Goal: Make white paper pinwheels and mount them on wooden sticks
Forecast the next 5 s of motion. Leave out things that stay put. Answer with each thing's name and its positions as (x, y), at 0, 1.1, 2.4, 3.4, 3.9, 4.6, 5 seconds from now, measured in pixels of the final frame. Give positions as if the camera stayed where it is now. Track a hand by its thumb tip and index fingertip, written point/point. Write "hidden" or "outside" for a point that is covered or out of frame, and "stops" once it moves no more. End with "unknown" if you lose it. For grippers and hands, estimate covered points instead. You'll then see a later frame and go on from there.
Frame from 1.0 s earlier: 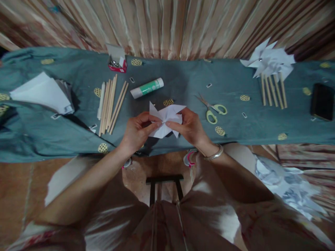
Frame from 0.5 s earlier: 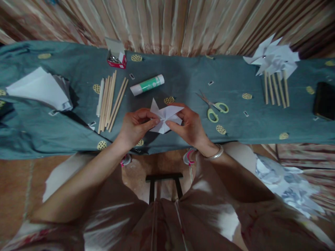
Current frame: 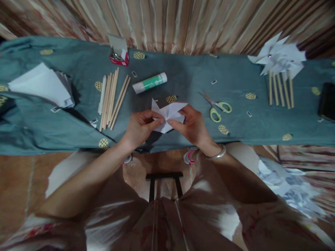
left hand: (166, 121)/(163, 121) (168, 120)/(162, 111) (165, 120)/(162, 120) (164, 119)/(162, 120) (165, 118)/(162, 120) (168, 117)/(159, 100) (173, 118)/(170, 115)
right hand: (167, 121)/(168, 109) (168, 118)/(172, 107) (166, 118)/(170, 109) (166, 119)/(171, 109) (166, 119)/(170, 109) (169, 113)/(174, 106) (168, 114)/(174, 109)

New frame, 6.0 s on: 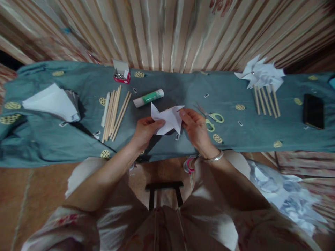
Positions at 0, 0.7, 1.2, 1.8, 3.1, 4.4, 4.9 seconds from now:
right hand: (178, 112)/(177, 114) (175, 124)/(167, 121) (177, 124)/(165, 121) (175, 126)/(164, 121) (174, 128)/(165, 118) (163, 126)/(166, 125) (162, 126)/(164, 124)

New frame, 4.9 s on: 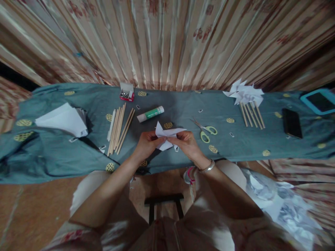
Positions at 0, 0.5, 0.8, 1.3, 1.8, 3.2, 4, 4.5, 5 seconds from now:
white paper pinwheel: (166, 137) (163, 135) (161, 133) (161, 133) (148, 124) (115, 118) (118, 119) (132, 124) (148, 127)
left hand: (168, 138)/(168, 137) (165, 136)/(165, 135) (163, 133)/(162, 132) (163, 133)/(161, 133) (148, 125)/(149, 124) (117, 118)/(114, 125) (118, 120)/(119, 121) (133, 125)/(132, 125) (150, 128)/(148, 129)
right hand: (165, 140)/(166, 138) (164, 137)/(164, 134) (165, 133)/(165, 133) (165, 132)/(166, 134) (169, 119)/(170, 119) unknown

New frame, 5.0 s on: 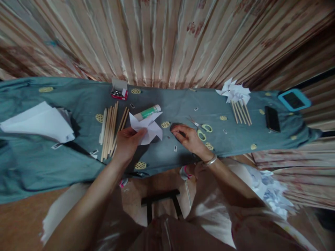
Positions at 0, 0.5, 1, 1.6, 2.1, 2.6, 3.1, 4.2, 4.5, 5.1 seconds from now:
white paper pinwheel: (147, 128) (150, 129) (161, 133) (162, 135) stops
left hand: (149, 129)/(146, 130) (154, 129)/(151, 129) (161, 133)/(160, 132) (164, 136)/(162, 135) (164, 135)/(162, 135) (164, 135)/(162, 134) (166, 136)/(162, 134) stops
right hand: (173, 134)/(170, 136) (171, 138)/(167, 142) (171, 139)/(167, 141) (165, 138)/(164, 137) (164, 137)/(164, 136) (164, 138)/(164, 136) (163, 139)/(164, 137) (163, 140)/(165, 136) (163, 140)/(165, 137) (164, 140)/(163, 130)

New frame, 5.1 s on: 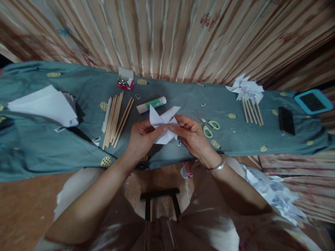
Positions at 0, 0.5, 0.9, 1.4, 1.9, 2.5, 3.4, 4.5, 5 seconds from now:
right hand: (169, 128)/(167, 119) (169, 128)/(170, 125) (168, 127)/(169, 124) (168, 127)/(169, 124) (168, 127)/(168, 124) (167, 127)/(169, 125) (167, 127)/(169, 125) (167, 125)/(167, 125) (164, 127)/(163, 124)

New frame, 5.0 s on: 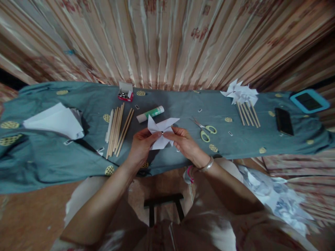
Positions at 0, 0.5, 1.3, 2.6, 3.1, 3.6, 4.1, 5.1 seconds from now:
white paper pinwheel: (162, 132) (162, 133) (159, 132) (166, 131) (165, 161) (167, 162) (165, 159) (167, 159)
wooden stick: (126, 132) (126, 132) (126, 132) (133, 124) (161, 165) (165, 166) (165, 168) (165, 170)
left hand: (166, 132)/(162, 130) (166, 133)/(161, 130) (157, 130)/(156, 129) (133, 131)/(135, 127) (163, 172)/(161, 170) (165, 172)/(165, 171) stops
right hand: (162, 136)/(162, 133) (162, 133)/(162, 133) (161, 133)/(159, 131) (167, 133)/(165, 128) (167, 162)/(165, 162) (173, 160)/(169, 163) (171, 157)/(166, 158) (170, 157)/(168, 158)

